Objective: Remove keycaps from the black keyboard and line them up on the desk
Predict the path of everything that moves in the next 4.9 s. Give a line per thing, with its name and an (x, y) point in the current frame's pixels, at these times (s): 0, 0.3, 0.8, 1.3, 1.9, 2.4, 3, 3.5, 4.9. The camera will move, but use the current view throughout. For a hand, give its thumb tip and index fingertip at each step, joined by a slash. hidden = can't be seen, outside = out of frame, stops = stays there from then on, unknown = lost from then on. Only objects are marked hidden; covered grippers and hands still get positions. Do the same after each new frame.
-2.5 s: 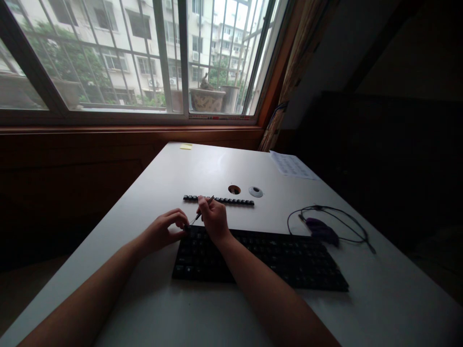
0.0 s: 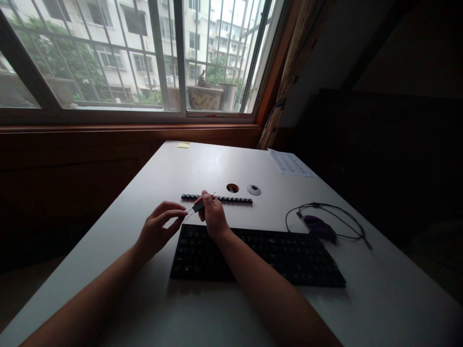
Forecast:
black keycap: (182, 217) (183, 216) (185, 217) (183, 211) (174, 207) (178, 206) (179, 207) (181, 204) (182, 202)
left hand: (181, 219)/(187, 214) (183, 222)/(188, 214) (184, 223)/(188, 217) (183, 218)/(176, 196) (175, 210)/(175, 206) (179, 208)/(181, 205) (175, 210)/(180, 207) (178, 209)/(185, 203) (175, 208)/(184, 199)
right hand: (206, 190)/(196, 205) (206, 190)/(198, 205) (207, 190)/(200, 205) (205, 192)/(198, 205) (208, 192)/(200, 206) (209, 192)/(200, 205) (210, 193)/(205, 203) (209, 193)/(204, 203) (206, 194)/(201, 205)

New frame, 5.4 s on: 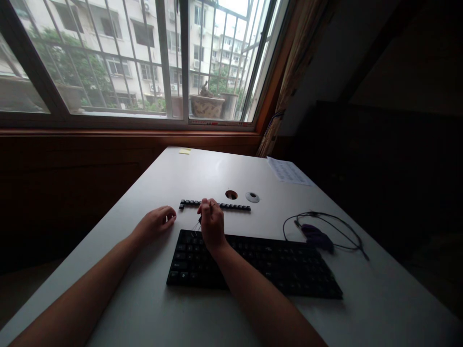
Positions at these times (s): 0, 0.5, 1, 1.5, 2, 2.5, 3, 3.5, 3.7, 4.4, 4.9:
wire keycap puller: (201, 220) (200, 225) (238, 236) (246, 237) (247, 232) (238, 223) (231, 223) (217, 239) (218, 237) (215, 242) (216, 238)
black keyboard: (250, 263) (250, 263) (249, 263) (249, 263) (255, 268) (256, 267) (258, 268) stops
left hand: (174, 218)/(175, 218) (180, 230)/(181, 231) (180, 237)/(182, 232) (182, 235)/(181, 234) (185, 242)/(184, 239) (187, 239)/(185, 240) (189, 242)/(187, 242) (193, 242)/(194, 242) stops
right hand: (206, 200)/(201, 213) (198, 204)/(203, 221) (241, 217)/(248, 237) (251, 218)/(257, 240) (252, 218)/(255, 235) (239, 222)/(241, 227) (236, 222)/(234, 219) (220, 233)/(219, 233) (220, 235)/(219, 235) (220, 238)/(216, 236) (218, 240)/(216, 236)

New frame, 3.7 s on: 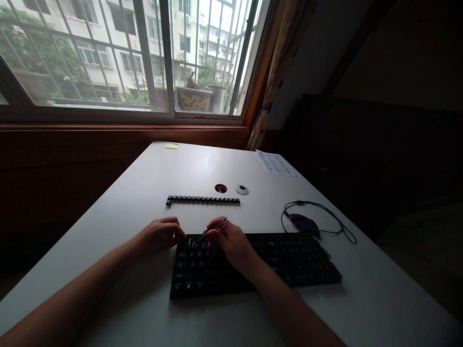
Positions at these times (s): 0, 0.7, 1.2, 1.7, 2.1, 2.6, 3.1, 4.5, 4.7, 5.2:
wire keycap puller: (206, 232) (204, 237) (204, 233) (201, 238) (199, 241) (197, 245) (202, 237) (204, 232) stops
left hand: (182, 238)/(184, 240) (182, 241)/(185, 242) (182, 241)/(184, 242) (182, 241)/(182, 241) (183, 240)/(182, 241) (182, 239)/(181, 242) (182, 239)/(181, 242) (184, 246)/(193, 245) (184, 248)/(194, 245) (183, 250)/(192, 247)
right hand: (209, 230)/(208, 230) (208, 232)/(205, 231) (206, 234)/(204, 231) (200, 243)/(197, 238) (197, 248)/(194, 241) (193, 255)/(190, 245) (198, 244)/(199, 238) (203, 236)/(204, 227) stops

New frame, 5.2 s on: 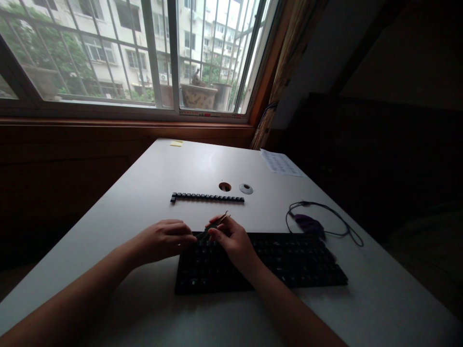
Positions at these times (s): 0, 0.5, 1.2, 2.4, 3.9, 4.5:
black keycap: (198, 241) (198, 241) (198, 241) (201, 235) (193, 228) (185, 218)
left hand: (188, 247)/(197, 243) (189, 250)/(199, 246) (189, 244)/(198, 244) (192, 240)/(200, 237) (189, 233)/(194, 229) (181, 222)/(188, 217)

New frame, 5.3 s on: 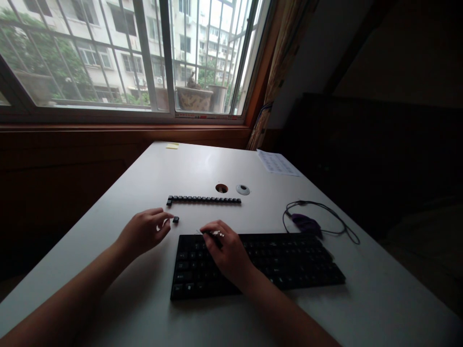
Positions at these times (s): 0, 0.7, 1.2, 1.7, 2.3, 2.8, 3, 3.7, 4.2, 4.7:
black keycap: (176, 220) (176, 213) (176, 211) (175, 206) stops
left hand: (169, 222)/(175, 219) (170, 224)/(177, 210) (171, 222)/(177, 210) (173, 218)/(175, 202) (173, 218)/(174, 202) (173, 218)/(175, 202) (172, 218)/(174, 202) (165, 215)/(168, 200) stops

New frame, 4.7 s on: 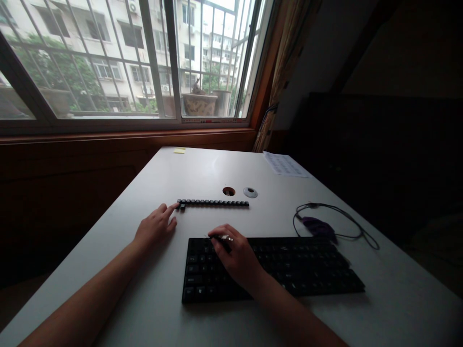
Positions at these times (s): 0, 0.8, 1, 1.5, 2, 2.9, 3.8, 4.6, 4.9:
left hand: (175, 218)/(178, 205) (176, 218)/(182, 205) (176, 218)/(182, 205) (176, 218)/(182, 204) (176, 218)/(182, 203) (191, 240)/(192, 242) stops

